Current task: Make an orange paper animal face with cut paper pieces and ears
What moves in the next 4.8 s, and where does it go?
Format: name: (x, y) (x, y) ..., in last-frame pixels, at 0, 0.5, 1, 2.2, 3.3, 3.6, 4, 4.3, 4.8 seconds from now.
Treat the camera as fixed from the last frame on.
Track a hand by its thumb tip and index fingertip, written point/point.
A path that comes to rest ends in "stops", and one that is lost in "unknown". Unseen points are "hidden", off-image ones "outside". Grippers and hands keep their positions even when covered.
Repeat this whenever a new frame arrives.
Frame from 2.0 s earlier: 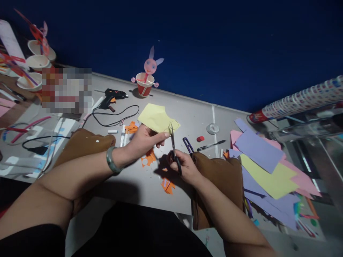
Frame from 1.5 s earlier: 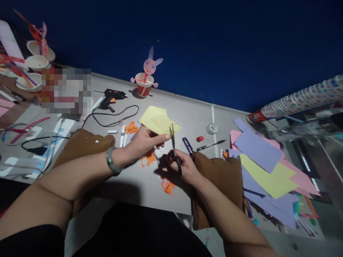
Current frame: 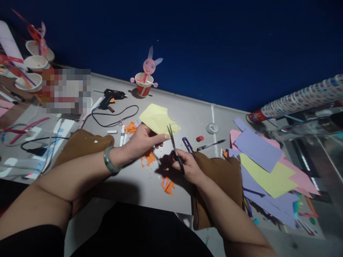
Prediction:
yellow paper sheet with drawn outlines: (158, 119) (159, 117) (162, 116) (165, 117) (170, 120) (172, 120) (174, 120) (175, 120) (178, 123)
left hand: (170, 136)/(166, 138) (170, 135)/(166, 137) (169, 135)/(166, 136) (168, 137)/(169, 135) (164, 139)/(165, 139) (164, 138)/(161, 140) (165, 138)/(159, 140) stops

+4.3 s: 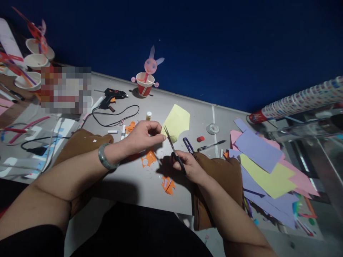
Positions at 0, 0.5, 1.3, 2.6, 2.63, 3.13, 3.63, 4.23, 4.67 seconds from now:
black-handled scissors: (174, 148) (174, 148) (174, 148) (174, 149) (174, 149) (174, 149) (174, 149) (176, 147) (195, 145)
yellow paper sheet with drawn outlines: (177, 121) (180, 123) (183, 130) (175, 140) (175, 140) (174, 140) (172, 140) (173, 134) (181, 141)
left hand: (165, 138)/(160, 139) (164, 137)/(160, 137) (164, 134)/(160, 135) (165, 130)/(158, 131) (165, 130)/(158, 130) (164, 128)/(158, 130) (163, 128)/(157, 130) (163, 127)/(158, 128) (166, 134)/(163, 135)
right hand: (171, 164)/(177, 165) (170, 163)/(177, 164) (171, 164)/(178, 164) (171, 164)/(177, 167) (171, 164)/(176, 167) (171, 164)/(176, 165) (171, 164)/(177, 165) (173, 161)/(179, 164) (175, 150)/(184, 152)

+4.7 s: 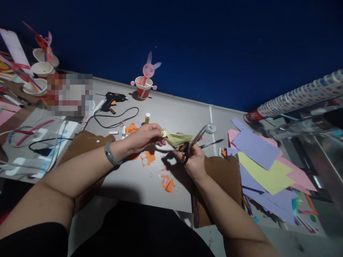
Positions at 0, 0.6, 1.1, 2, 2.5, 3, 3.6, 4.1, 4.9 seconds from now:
black-handled scissors: (192, 143) (201, 142) (201, 142) (192, 141) (192, 141) (199, 141) (178, 146) (173, 149) (173, 148)
yellow paper sheet with drawn outlines: (179, 139) (185, 135) (185, 136) (175, 140) (175, 131) (181, 140) (164, 113) (169, 119) (175, 122)
small yellow paper cutout: (165, 133) (160, 142) (160, 143) hidden hidden hidden (159, 141) hidden hidden
jagged orange paper scrap: (148, 157) (148, 157) (148, 163) (144, 171) stops
left hand: (164, 134)/(161, 134) (157, 139)/(158, 141) (150, 149)/(153, 153) (164, 144)/(162, 145) (165, 134)/(164, 131) (172, 148)/(168, 145) (163, 123)/(156, 122) (168, 132)/(160, 132) (170, 135)/(161, 135)
right hand: (174, 149)/(182, 151) (184, 143)/(192, 147) (182, 144)/(191, 148) (174, 147)/(185, 151) (175, 149)/(180, 149) (179, 145)/(187, 149) (168, 158)/(171, 154) (166, 165)/(169, 161) (170, 163)/(169, 161)

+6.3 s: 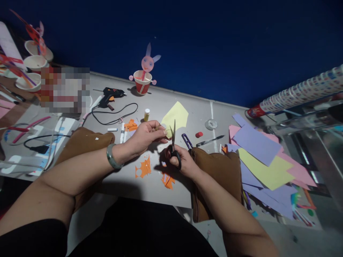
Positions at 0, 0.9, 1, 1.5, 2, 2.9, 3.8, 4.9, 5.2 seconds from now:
yellow paper sheet with drawn outlines: (176, 117) (176, 116) (175, 116) (174, 117) (176, 118) (176, 120) (175, 123) (181, 128) (181, 129)

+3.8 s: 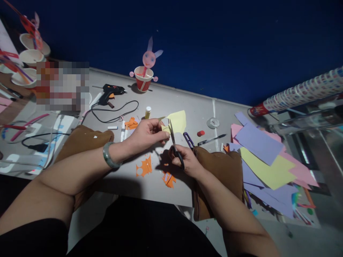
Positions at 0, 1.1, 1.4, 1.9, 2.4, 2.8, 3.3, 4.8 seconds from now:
yellow paper sheet with drawn outlines: (177, 121) (184, 127) (184, 128) (185, 131) (182, 133) (179, 133) (177, 131) (168, 130)
left hand: (170, 135)/(164, 134) (169, 133)/(162, 133) (169, 133)/(162, 133) (168, 131)/(162, 131) (168, 130)/(162, 130) (168, 128)/(162, 129) (169, 128)/(161, 128) (169, 125)/(161, 124)

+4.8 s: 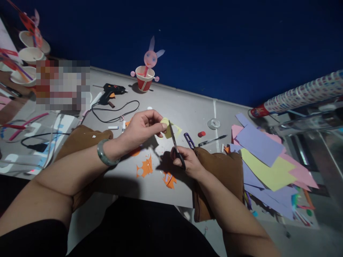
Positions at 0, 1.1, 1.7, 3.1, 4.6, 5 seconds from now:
yellow paper sheet with drawn outlines: (170, 131) (170, 135) (171, 136) (175, 139) stops
small yellow paper cutout: (165, 124) (165, 128) (166, 129) (168, 133) stops
left hand: (170, 126)/(162, 124) (169, 133)/(165, 134) (168, 133)/(165, 134) (170, 135)/(167, 137) stops

